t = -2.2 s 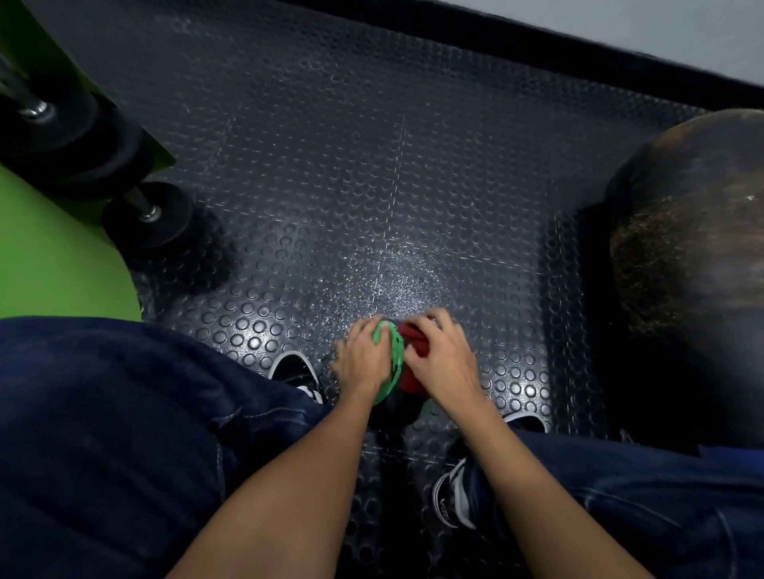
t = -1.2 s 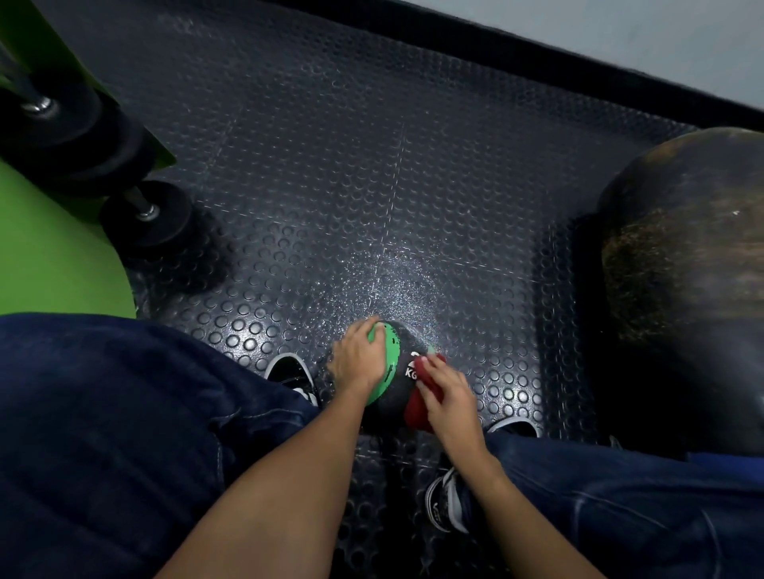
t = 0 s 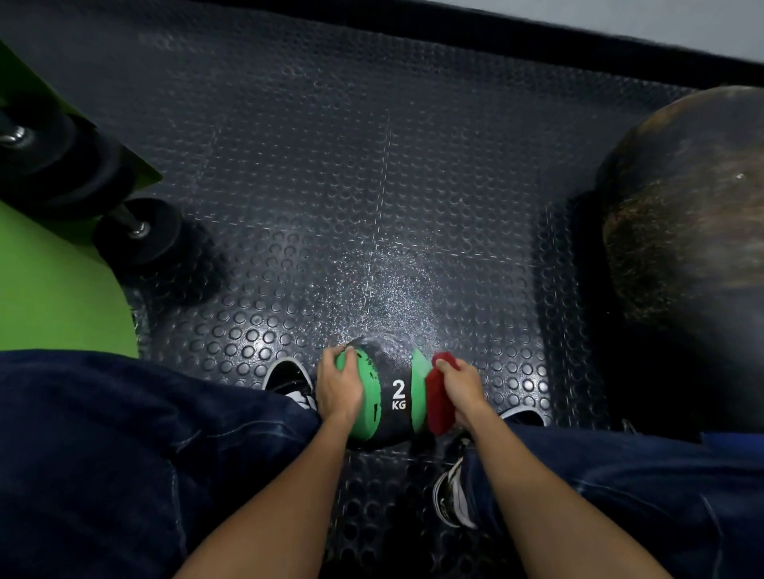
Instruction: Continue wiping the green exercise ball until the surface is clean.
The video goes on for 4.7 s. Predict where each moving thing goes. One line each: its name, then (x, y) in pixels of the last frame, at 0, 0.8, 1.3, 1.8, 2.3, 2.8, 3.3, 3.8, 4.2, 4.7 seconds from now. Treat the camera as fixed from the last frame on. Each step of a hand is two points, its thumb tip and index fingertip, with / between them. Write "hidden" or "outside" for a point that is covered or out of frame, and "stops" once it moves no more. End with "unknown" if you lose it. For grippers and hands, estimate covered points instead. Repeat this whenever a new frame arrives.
green and black 2 kg medicine ball: (382, 393) (372, 381) (364, 375) stops
red cleaning cloth: (439, 393) (440, 380) (412, 376) (406, 373) (400, 369) (424, 375) (415, 386) (408, 376) (401, 358) (390, 339)
left hand: (351, 348)/(348, 351) (339, 327)/(337, 332) (331, 325)/(328, 329) (332, 328)/(331, 329) (328, 325)/(332, 336) (320, 336)/(329, 341) (320, 340)/(337, 349) (319, 340)/(335, 349) (317, 338)/(332, 349) (326, 328)/(330, 335)
right hand: (438, 362)/(434, 362) (449, 348)/(446, 346) (419, 343)/(415, 344) (412, 350)/(414, 348) (397, 350)/(400, 339) (437, 344)/(434, 342) (419, 353)/(416, 352) (393, 367)/(392, 353) (394, 342)/(390, 328) (382, 343)/(377, 326)

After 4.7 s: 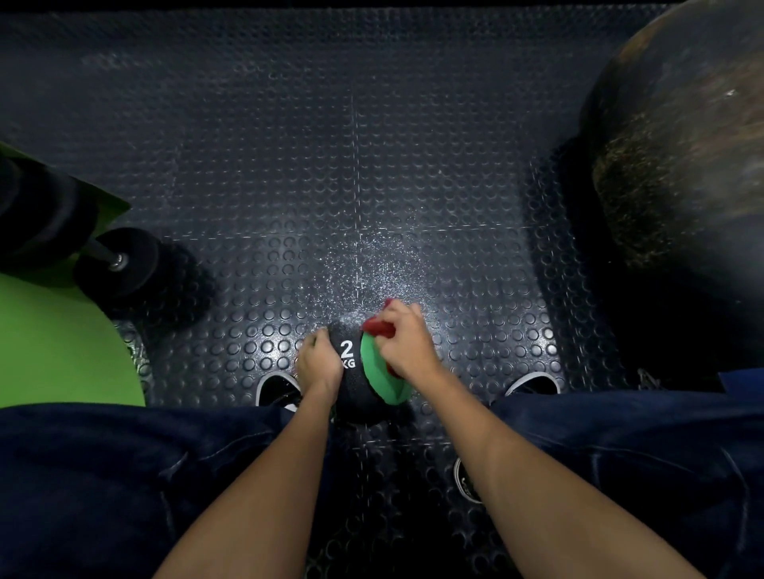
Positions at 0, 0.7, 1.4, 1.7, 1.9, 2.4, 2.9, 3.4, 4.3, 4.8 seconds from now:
green and black 2 kg medicine ball: (364, 370) (365, 372) (364, 375) (365, 374) (371, 386) (386, 395) (387, 393) (384, 396) stops
red cleaning cloth: (382, 331) (391, 340) (419, 346) (398, 354) (445, 350) (419, 337) (401, 342) (401, 350) (397, 350) (392, 371)
left hand: (318, 330)/(324, 336) (319, 330)/(326, 336) (319, 334)/(330, 338) (323, 332)/(329, 336) (328, 341)/(336, 350) (353, 351)/(341, 344) (357, 339)/(350, 335) (361, 341)/(355, 335) (359, 335)/(359, 332) (353, 337)/(362, 340)
right hand: (375, 336)/(367, 320) (384, 344)/(372, 333) (413, 330)/(405, 313) (399, 364)/(379, 358) (438, 333)/(426, 312) (408, 328)/(398, 319) (392, 344)/(380, 344) (386, 355)/(377, 345) (383, 344)/(375, 338) (380, 381)/(371, 372)

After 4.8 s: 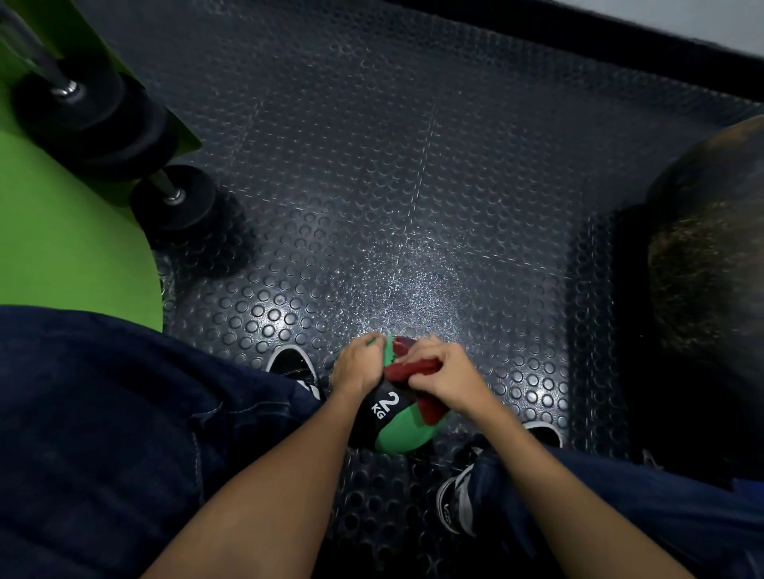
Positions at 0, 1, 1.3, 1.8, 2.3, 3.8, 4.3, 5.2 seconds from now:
green and black 2 kg medicine ball: (393, 399) (396, 387) (405, 390) (399, 384) (409, 393) (403, 418) (408, 420) (394, 428)
red cleaning cloth: (419, 380) (412, 354) (448, 359) (410, 338) (422, 354) (403, 351) (423, 371) (435, 367)
left hand: (382, 335)/(388, 341) (387, 327)/(389, 322) (397, 334)/(395, 328) (386, 329)/(386, 325) (402, 336)/(397, 327) (374, 363)/(364, 357) (395, 358)/(387, 351) (376, 367)/(372, 357)
right hand: (405, 385)/(397, 374) (403, 352)/(403, 334) (442, 334)/(441, 333) (408, 320)/(411, 322) (412, 343)/(413, 334) (397, 347)/(401, 354) (408, 366)/(411, 369) (422, 339)/(421, 340)

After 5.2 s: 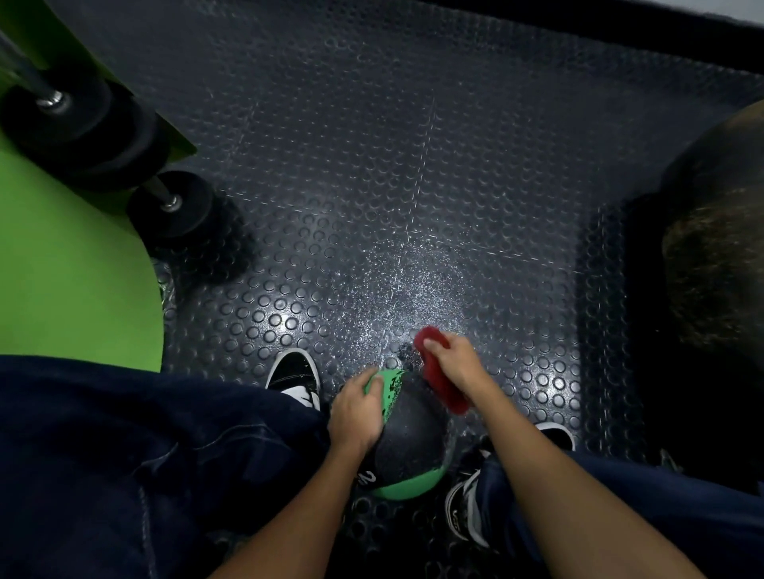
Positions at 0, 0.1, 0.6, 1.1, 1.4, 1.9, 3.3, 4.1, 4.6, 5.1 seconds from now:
green and black 2 kg medicine ball: (398, 435) (399, 434) (400, 424) (406, 392) (403, 390) (396, 391) (396, 424) (399, 454) (390, 470) (388, 466)
red cleaning cloth: (439, 370) (424, 361) (434, 371) (458, 346) (440, 357) (413, 357) (426, 384) (446, 410) (414, 408) (438, 429)
left hand: (378, 373)/(374, 362) (379, 372)/(375, 363) (375, 366)/(380, 369) (411, 328)/(400, 330) (411, 334)/(398, 329) (381, 336)/(376, 329) (370, 370)/(353, 369) (376, 418)/(364, 396) (367, 410)/(356, 398) (377, 403)/(366, 392)
right hand: (424, 342)/(424, 343) (409, 344)/(404, 335) (422, 363)/(419, 359) (453, 320)/(449, 316) (439, 342)/(437, 336) (403, 345)/(405, 341) (416, 373)/(416, 361) (434, 388)/(433, 384) (404, 404)/(404, 393) (428, 410)/(427, 399)

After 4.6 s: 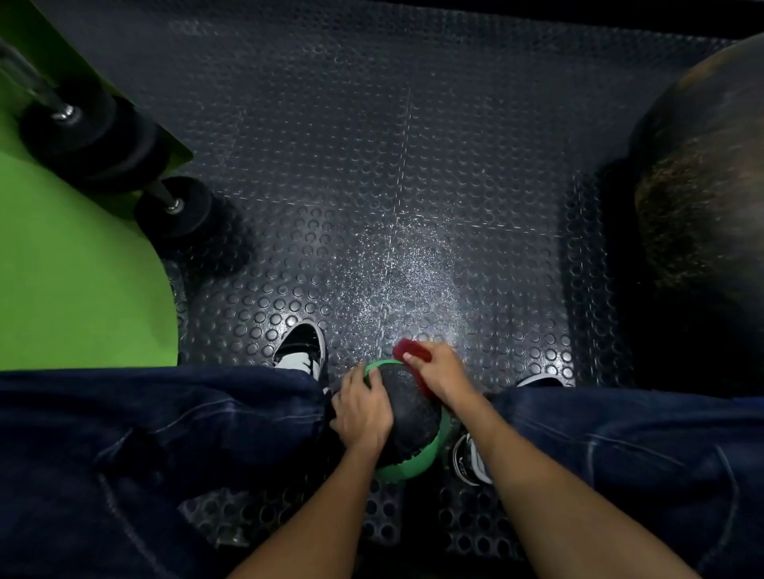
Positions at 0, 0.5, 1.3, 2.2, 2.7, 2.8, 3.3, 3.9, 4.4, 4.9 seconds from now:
green and black 2 kg medicine ball: (395, 419) (394, 417) (394, 419) (390, 394) (384, 374) (383, 370) (387, 371) (387, 371) (384, 362) (390, 355)
red cleaning cloth: (413, 362) (437, 380) (411, 376) (467, 368) (418, 337) (400, 327) (407, 326) (422, 337) (411, 329) (427, 326)
left hand: (370, 366)/(359, 360) (378, 360)/(368, 355) (372, 361)/(366, 361) (350, 329)/(349, 322) (379, 317)/(371, 314) (368, 311)/(368, 312) (375, 310)/(373, 313) (374, 312)/(373, 317) (381, 306)/(376, 304) (383, 299)/(382, 307)
right hand: (403, 358)/(403, 350) (426, 364)/(425, 355) (396, 378)/(390, 365) (456, 349)/(454, 342) (413, 320)/(411, 321) (392, 311)/(390, 313) (396, 319)/(395, 309) (410, 334)/(410, 323) (397, 312)/(397, 304) (419, 308)/(420, 304)

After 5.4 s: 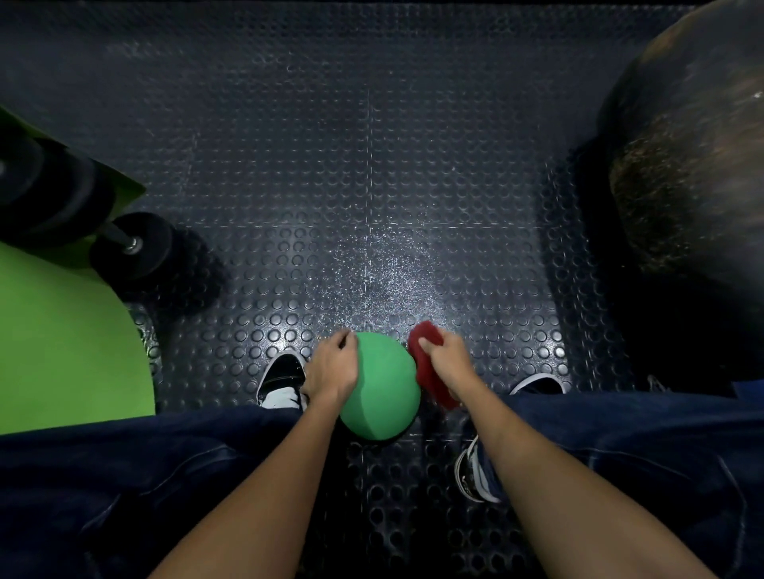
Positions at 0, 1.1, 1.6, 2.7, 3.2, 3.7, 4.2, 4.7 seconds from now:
green and black 2 kg medicine ball: (371, 386) (372, 383) (375, 374) (396, 382) (389, 345) (392, 321) (388, 300) (375, 291)
red cleaning cloth: (431, 364) (447, 393) (388, 325) (447, 324) (402, 304) (438, 264) (428, 267) (386, 254)
left hand: (350, 331)/(346, 328) (331, 340)/(334, 349) (344, 332)/(341, 323) (371, 321)/(368, 327) (363, 295)/(361, 292) (352, 269)/(358, 288) (369, 246)/(366, 248) (331, 255)/(346, 270)
right hand: (421, 340)/(420, 333) (434, 365)/(436, 367) (375, 315)/(376, 312) (440, 295)/(436, 299) (393, 295)/(393, 289) (435, 236)/(432, 235) (424, 256)/(421, 258) (380, 263)/(379, 244)

